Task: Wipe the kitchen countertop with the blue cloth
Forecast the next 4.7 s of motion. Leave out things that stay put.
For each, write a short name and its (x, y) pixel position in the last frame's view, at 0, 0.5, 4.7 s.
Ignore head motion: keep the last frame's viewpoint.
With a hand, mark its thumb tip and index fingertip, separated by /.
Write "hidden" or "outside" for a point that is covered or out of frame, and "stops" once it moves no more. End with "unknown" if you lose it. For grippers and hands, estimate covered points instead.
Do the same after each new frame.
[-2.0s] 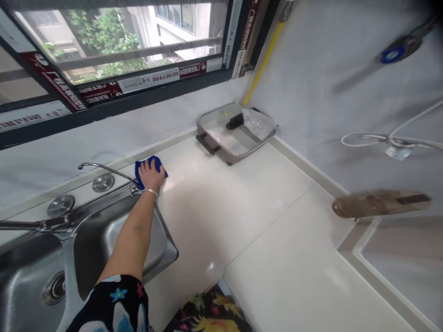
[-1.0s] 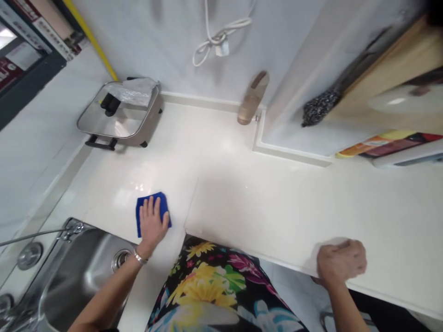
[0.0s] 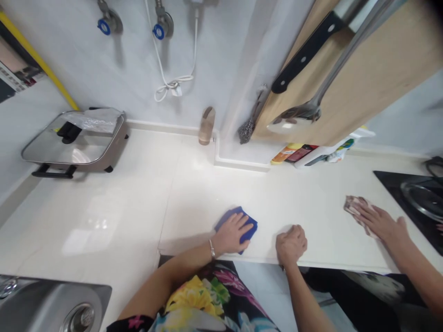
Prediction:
blue cloth: (237, 228) (184, 181) (184, 189)
left hand: (248, 240)/(252, 223) (197, 183)/(192, 172) (197, 192)/(195, 179)

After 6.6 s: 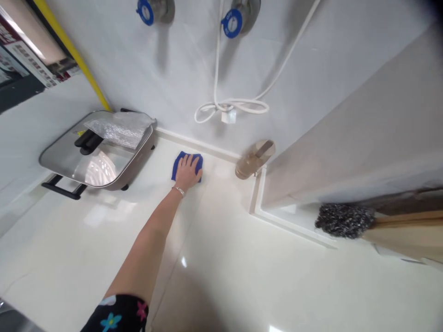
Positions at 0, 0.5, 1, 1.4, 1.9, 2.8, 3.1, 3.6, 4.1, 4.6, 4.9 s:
blue cloth: (188, 167) (199, 167) (200, 209) (218, 257) (283, 313) (311, 254) (291, 247) (268, 256) stops
left hand: (200, 170)/(198, 158) (212, 172)/(210, 160) (215, 217)/(216, 200) (235, 277)/(239, 253) outside/(319, 331) (334, 279)/(339, 260) (310, 268)/(314, 249) (277, 272)/(281, 252) (247, 238)/(251, 224) (184, 224)/(178, 209) (185, 228)/(179, 211)

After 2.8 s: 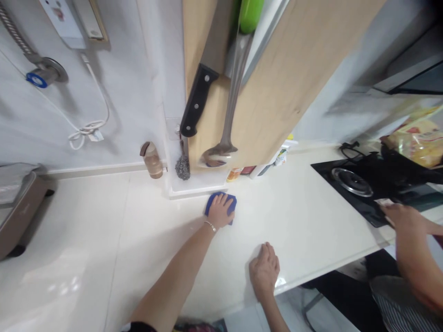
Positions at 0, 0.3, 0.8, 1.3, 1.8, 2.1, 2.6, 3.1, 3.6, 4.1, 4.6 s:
blue cloth: (221, 207) (207, 210) (194, 226) (193, 228) (191, 228) (193, 227) (215, 214) (239, 210) (213, 213) (183, 219) (180, 240)
left hand: (234, 212)/(233, 200) (220, 215)/(217, 202) (200, 232)/(199, 217) (173, 223)/(174, 211) (113, 248)/(104, 238) (114, 250)/(103, 240) (114, 247)/(103, 238) stops
right hand: (259, 259)/(264, 246) (260, 259)/(264, 246) (258, 261)/(264, 247) (258, 262)/(263, 247) (199, 232)/(197, 219) (184, 228)/(184, 214) (208, 215)/(204, 203) (232, 207)/(233, 197) (203, 211)/(205, 199) (172, 219)/(175, 206) (167, 247)/(165, 231)

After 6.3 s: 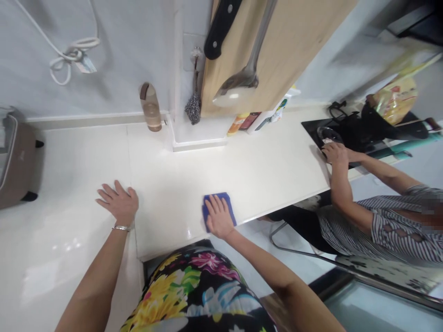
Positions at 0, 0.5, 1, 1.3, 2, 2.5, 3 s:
blue cloth: (219, 211) (193, 218) (206, 221) (165, 236) (104, 261) (106, 256) (97, 302)
left hand: (130, 190)/(115, 182) (121, 201)/(114, 192) (78, 250)/(63, 243) (78, 250)/(65, 242) (70, 260)/(65, 249) (136, 241)/(120, 232) (125, 279)/(105, 273)
right hand: (207, 218)/(205, 201) (182, 227)/(178, 210) (197, 232)/(190, 215) (157, 251)/(147, 235) (110, 269)/(86, 266) (172, 235)/(160, 229) (173, 237)/(162, 229)

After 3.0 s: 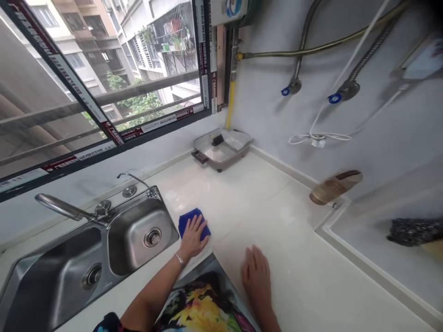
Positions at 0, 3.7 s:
blue cloth: (194, 225) (212, 188)
left hand: (206, 236)/(206, 221) (224, 198)/(220, 184)

